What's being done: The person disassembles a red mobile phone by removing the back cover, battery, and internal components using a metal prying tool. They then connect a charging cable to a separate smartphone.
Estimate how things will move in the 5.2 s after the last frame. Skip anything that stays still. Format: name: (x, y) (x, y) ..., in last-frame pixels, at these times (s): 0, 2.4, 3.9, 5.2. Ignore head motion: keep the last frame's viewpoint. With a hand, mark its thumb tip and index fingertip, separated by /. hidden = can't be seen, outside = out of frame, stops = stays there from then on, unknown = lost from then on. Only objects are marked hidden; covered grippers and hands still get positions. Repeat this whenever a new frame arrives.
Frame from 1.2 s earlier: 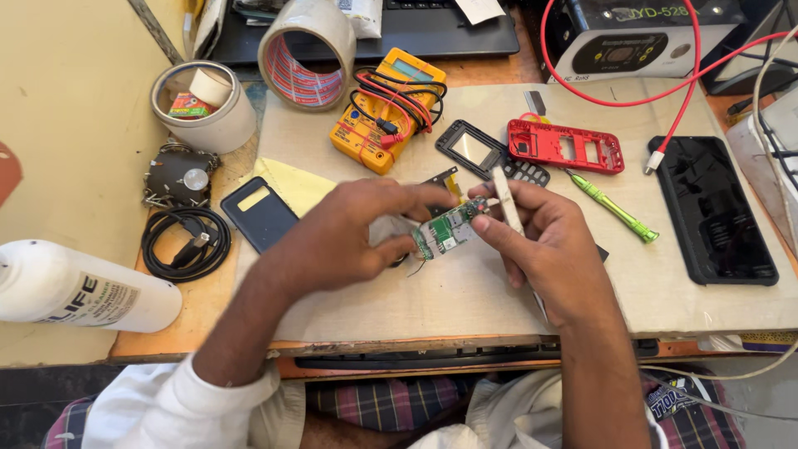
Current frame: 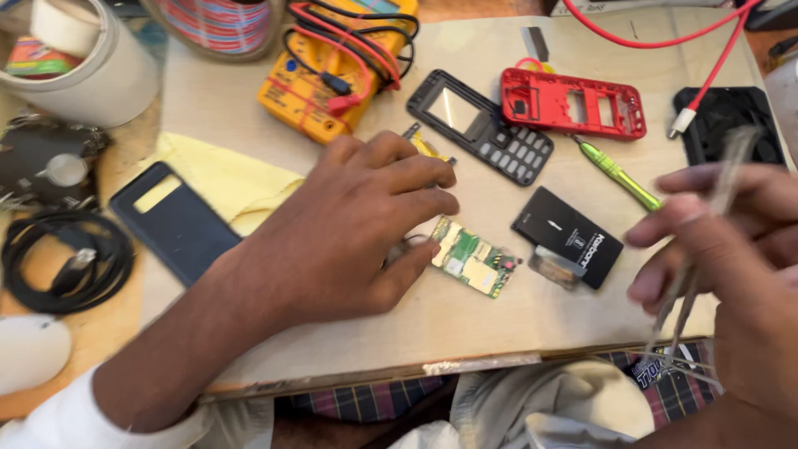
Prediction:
green phone circuit board with display: (469, 256) (463, 251) (463, 244) (480, 242)
metal tweezers: (701, 249) (664, 204) (642, 201) (642, 201)
black plastic inner frame with speaker and yellow antenna: (424, 148) (424, 148) (405, 191) (421, 199)
left hand: (429, 260)/(444, 217) (395, 245)/(434, 201) (397, 245)/(438, 189) (417, 243)/(444, 177)
right hand: (676, 214)/(667, 194) (702, 243)/(700, 234) (477, 286)/(497, 224) (490, 286)/(502, 219)

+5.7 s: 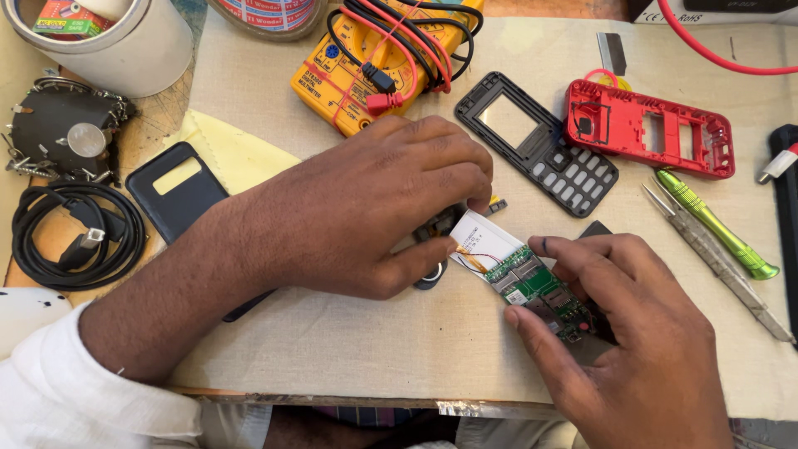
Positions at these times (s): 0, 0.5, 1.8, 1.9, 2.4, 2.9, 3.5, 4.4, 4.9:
green phone circuit board with display: (519, 274) (517, 286) (508, 310) (512, 309) (521, 304) (522, 291) (521, 291) (522, 297) (520, 291)
black plastic inner frame with speaker and yellow antenna: (451, 218) (456, 210) (499, 190) stops
left hand: (444, 255)/(476, 207) (451, 238)/(469, 219) (462, 323)/(544, 256) (465, 328)/(550, 261) (483, 319)/(522, 286) (498, 295)/(519, 267) (500, 289)/(513, 266) (497, 298)/(510, 279) (495, 281)/(514, 260)
right hand: (518, 316)/(541, 243) (526, 314)/(545, 261) (523, 368)/(559, 289) (523, 363)/(551, 296) (551, 328)/(550, 304) (557, 302)/(555, 284) (552, 296)/(552, 284) (550, 306)/(551, 298) (551, 296)/(553, 286)

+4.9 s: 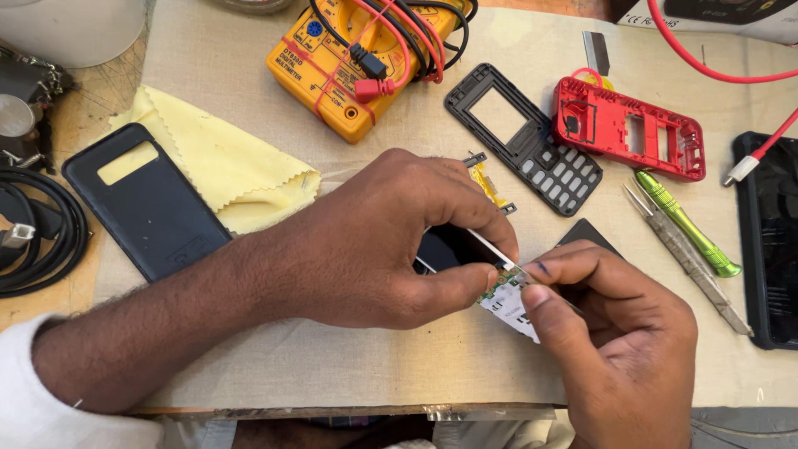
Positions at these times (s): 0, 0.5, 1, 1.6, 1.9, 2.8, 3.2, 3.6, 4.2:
green phone circuit board with display: (504, 289) (504, 295) (505, 298) (504, 299) (503, 301) (501, 299) (483, 290) (496, 325) (436, 332)
white charging cable: hidden hidden hidden hidden hidden hidden outside outside (736, 427)
left hand: (484, 282)/(502, 260) (490, 288)/(501, 266) (490, 293)/(498, 277) (487, 295)/(498, 275) (487, 297)/(496, 275) (478, 296)/(493, 274) (471, 299)/(478, 275) (465, 329)/(461, 308) (389, 366)/(401, 331)
right hand: (531, 294)/(533, 283) (534, 303)/(531, 281) (536, 301)/(537, 289) (537, 302)/(532, 291) (534, 302)/(532, 293) (532, 301)/(530, 296) (510, 314)/(512, 281) (711, 341)/(733, 312) (639, 439)/(651, 426)

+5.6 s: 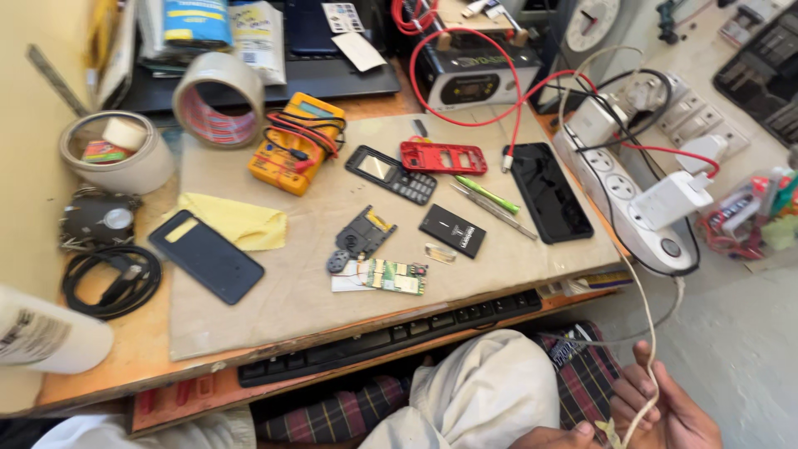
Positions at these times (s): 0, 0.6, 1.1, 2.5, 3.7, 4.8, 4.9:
white charging cable: (651, 374) (560, 407) (578, 380) (460, 388) (514, 216) (498, 224) (495, 228)
blue smartphone with Crown screen protector: (309, 31) (309, 31) (309, 31) (309, 31) (309, 31) (304, 3) (306, 1)
right hand: (666, 363)/(641, 343) (573, 382)/(537, 370) (578, 377)/(539, 351) (463, 363)/(482, 341) (518, 225)/(521, 208) (495, 235)/(496, 225) (490, 238)/(492, 227)

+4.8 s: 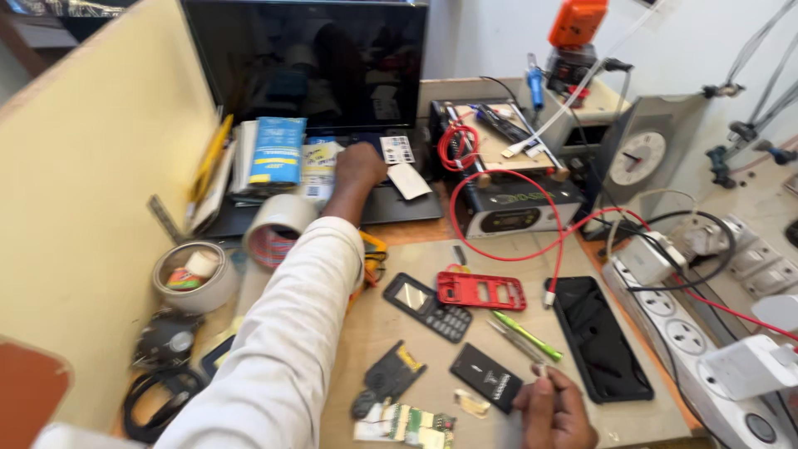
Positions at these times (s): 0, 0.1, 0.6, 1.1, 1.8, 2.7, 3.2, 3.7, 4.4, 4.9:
white charging cable: (541, 372) (534, 378) (515, 386) outside outside outside outside outside outside outside
blue smartphone with Crown screen protector: (363, 146) (365, 143) (373, 130) (363, 256) (291, 352) (375, 381) (373, 391) (368, 398) (357, 408) (350, 416)
left hand: (396, 159)/(375, 145) (396, 157)/(361, 136) (400, 117)/(391, 106) (337, 226)/(395, 245) (256, 346)/(331, 307) (316, 354)/(393, 337) (316, 370)/(390, 341) (318, 391)/(389, 338) (298, 404)/(371, 344) (286, 424)/(363, 344)
right hand: (541, 375)/(542, 360) (535, 378)/(538, 363) (508, 382)/(512, 375) (518, 382)/(516, 370) (728, 448)/(763, 407) outside outside outside outside outside

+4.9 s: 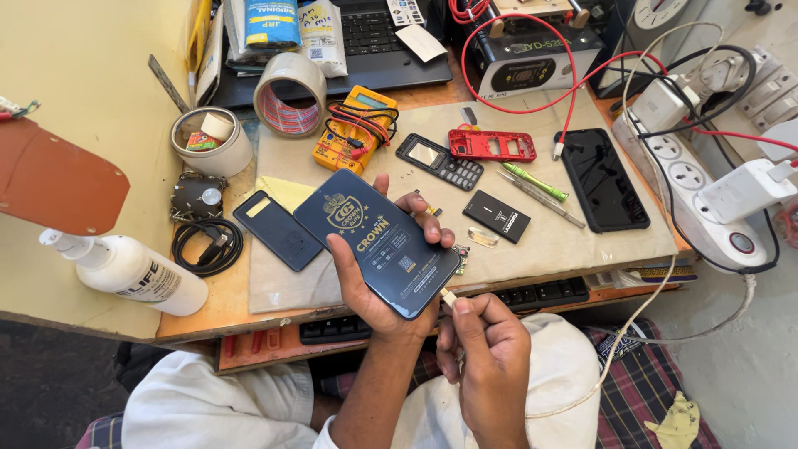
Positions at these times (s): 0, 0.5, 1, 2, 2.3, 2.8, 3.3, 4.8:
white charging cable: (603, 370) (602, 368) (600, 367) (594, 349) (593, 350) (594, 349) (594, 348) (595, 343)
blue smartphone with Crown screen protector: (377, 243) (379, 244) (380, 244) (401, 252) stops
left hand: (324, 239)/(385, 175) (326, 247)/(386, 173) (331, 251)/(389, 173) (342, 241)/(448, 201) (334, 231)/(447, 205) (338, 231)/(440, 210) (339, 221)/(427, 199) (345, 227)/(434, 210)
right hand: (462, 303)/(451, 322) (469, 311)/(458, 329) (469, 310)/(460, 327) (425, 324)/(417, 326) (422, 326)/(413, 328) (422, 325)/(415, 328) stops

